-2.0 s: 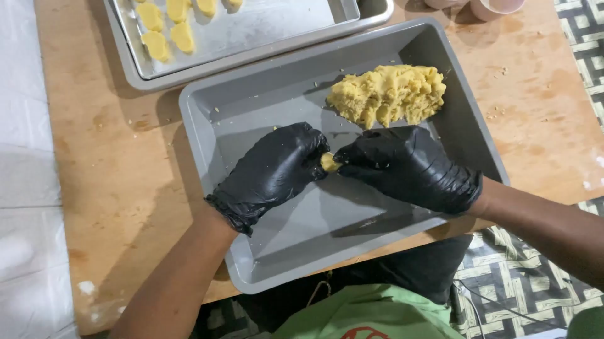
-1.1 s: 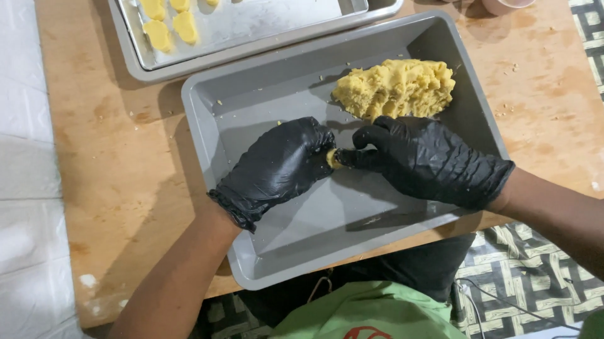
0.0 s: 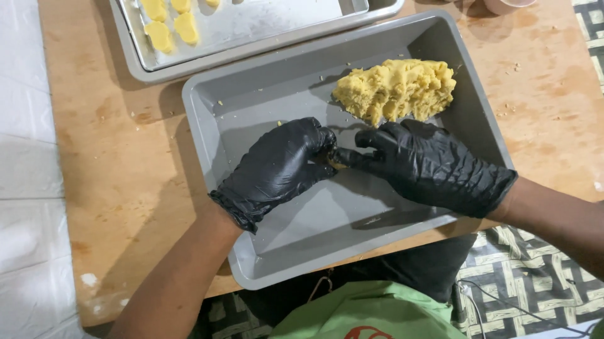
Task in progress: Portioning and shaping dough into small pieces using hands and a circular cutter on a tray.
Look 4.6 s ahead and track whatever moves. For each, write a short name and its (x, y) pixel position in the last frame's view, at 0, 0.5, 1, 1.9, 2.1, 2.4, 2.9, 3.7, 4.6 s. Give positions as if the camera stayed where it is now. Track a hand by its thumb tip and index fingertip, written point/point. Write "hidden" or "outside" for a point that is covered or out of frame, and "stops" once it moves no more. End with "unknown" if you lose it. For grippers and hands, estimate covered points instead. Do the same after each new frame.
left hand: (336, 164)/(333, 142) (342, 165)/(344, 142) (332, 162)/(342, 129) (334, 171)/(335, 135) (332, 166)/(335, 133) (334, 166)/(336, 135) (330, 166)/(331, 131) (332, 171)/(330, 144) (329, 168)/(326, 134)
right hand: (392, 156)/(335, 152) (371, 158)/(336, 155) (355, 162)/(350, 136) (353, 157)/(323, 158) (368, 144)/(325, 146) (365, 148)/(327, 140) (403, 112)/(388, 95) (387, 146)/(378, 139) (354, 167)/(325, 160)

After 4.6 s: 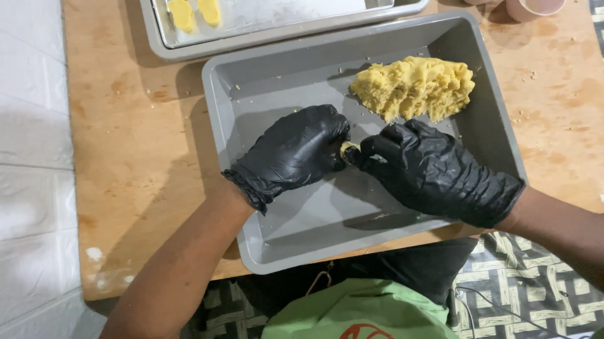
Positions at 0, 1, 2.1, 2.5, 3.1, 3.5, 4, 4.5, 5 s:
small yellow dough piece: (349, 149) (347, 154) (348, 157) (348, 162) (345, 157) (352, 154) stops
left hand: (344, 160)/(346, 125) (333, 152)/(355, 125) (340, 157)/(347, 139) (332, 192)/(331, 122) (328, 135)/(332, 140) (331, 132)/(338, 131) (323, 133)/(333, 118) (342, 126)/(334, 134) (339, 129)/(341, 127)
right hand: (370, 160)/(342, 151) (385, 157)/(351, 152) (373, 145)/(339, 139) (360, 155)/(334, 148) (385, 159)/(343, 162) (385, 147)/(349, 128) (399, 133)/(358, 126) (411, 145)/(360, 154) (402, 143)/(353, 153)

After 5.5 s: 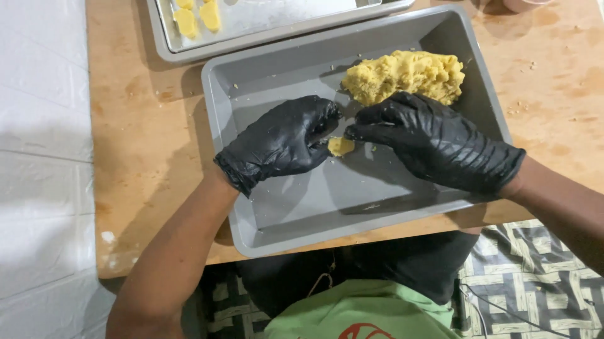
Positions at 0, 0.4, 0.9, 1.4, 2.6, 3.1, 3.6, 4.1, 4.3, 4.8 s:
small metal ring cutter: (340, 148) (341, 148) (343, 149) (346, 146) (346, 143) (340, 110) (322, 92) (319, 90) stops
left hand: (334, 141)/(319, 136) (335, 161)/(341, 106) (339, 159)/(339, 124) (339, 152)/(341, 129) (343, 148)/(334, 137) (342, 124)/(335, 96) (321, 103)/(319, 90) (319, 99)/(321, 89) (317, 99)/(319, 89) (320, 102)/(316, 80)
right hand: (405, 137)/(352, 128) (389, 121)/(367, 129) (380, 120)/(351, 123) (389, 121)/(365, 116) (381, 126)/(360, 117) (382, 112)/(367, 100) (364, 139)/(343, 124) (350, 148)/(329, 137) (347, 142)/(335, 138) (331, 168)/(321, 136)

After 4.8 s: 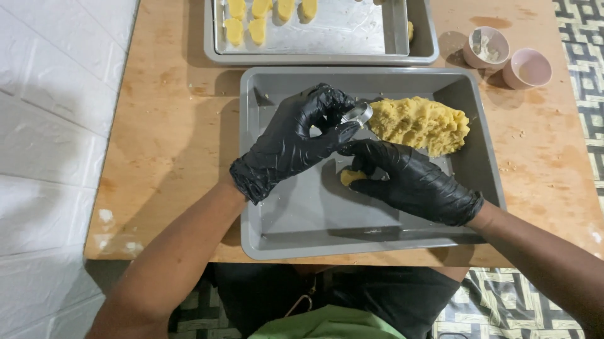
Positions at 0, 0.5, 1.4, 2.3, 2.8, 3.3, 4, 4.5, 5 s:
small metal ring cutter: (357, 116) (358, 138) (349, 161) (351, 164) (343, 167) (350, 164) (370, 145) (351, 177) (364, 164)
small yellow dough piece: (352, 176) (399, 69) (328, 2) (328, 3) (337, 8) stops
left hand: (358, 123)/(357, 104) (356, 150)/(365, 128) (351, 166)/(349, 150) (346, 174)/(351, 159) (345, 169)/(346, 152) (325, 151)/(350, 146) (364, 148)/(366, 137) (354, 172)/(352, 175) (368, 161)/(321, 165)
right hand: (348, 186)/(344, 155) (410, 68)/(397, 39) outside (331, 2)/outside (381, 37)/(383, 30) (389, 166)/(383, 151) (364, 151)/(362, 129) (409, 148)/(400, 137) (462, 106)/(456, 100)

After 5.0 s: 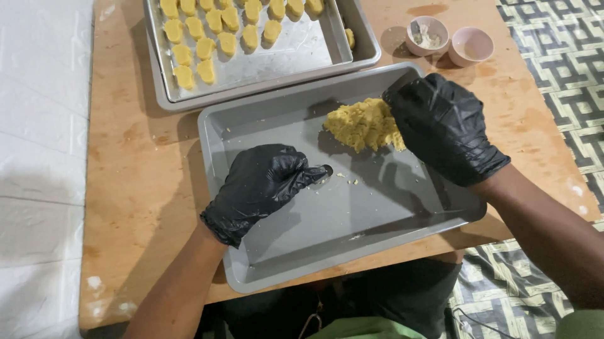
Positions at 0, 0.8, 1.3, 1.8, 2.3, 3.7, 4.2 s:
small metal ring cutter: (319, 175) (318, 177) (312, 169) (308, 168) (307, 177) hidden (309, 177)
small yellow dough piece: hidden hidden (368, 157) (336, 172) (336, 170) (342, 169) (342, 169)
left hand: (322, 171)/(279, 184) (312, 180)/(318, 165) (313, 181)/(315, 163) (309, 176)/(311, 150) (308, 180)/(307, 166) (323, 189)/(333, 152) (307, 165)/(317, 139)
right hand: (400, 98)/(393, 94) (377, 141)/(374, 118) (374, 161)/(373, 148) (351, 173)/(333, 171) (340, 167)/(351, 161) (333, 139)/(322, 132) (357, 156)/(346, 145)

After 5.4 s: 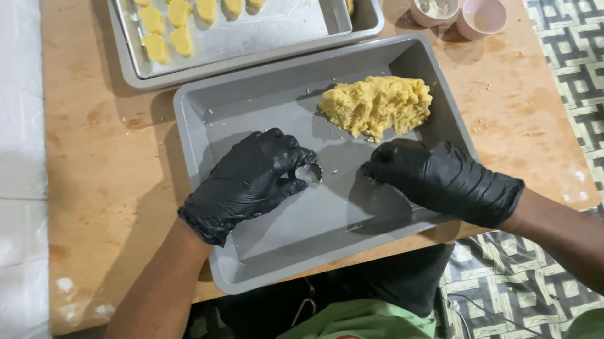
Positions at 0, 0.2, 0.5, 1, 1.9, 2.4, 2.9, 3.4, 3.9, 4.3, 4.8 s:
small metal ring cutter: (309, 173) (312, 174) (314, 176) (311, 177) (310, 179) (308, 186) (309, 184) (309, 183) (315, 181) (313, 182) (312, 185)
small yellow dough piece: hidden hidden hidden (369, 139) (367, 158) (309, 186) stops
left hand: (308, 183)/(310, 170) (304, 184)/(313, 156) (313, 183)/(328, 169) (314, 195)/(318, 178) (313, 200)/(312, 185) (307, 189)/(307, 174) (319, 196)/(305, 162) (311, 189)/(304, 173) (314, 192)/(298, 180) (314, 188)/(297, 177) (296, 178)/(296, 176)
right hand: (384, 167)/(370, 156) (419, 128)/(408, 118) (400, 129)/(379, 115) (383, 136)/(368, 129) (375, 163)/(353, 148) (308, 192)/(289, 181) (315, 183)/(308, 170) (338, 173)/(323, 162) (336, 200)/(327, 189) (335, 186)/(316, 177) (330, 180)/(317, 168)

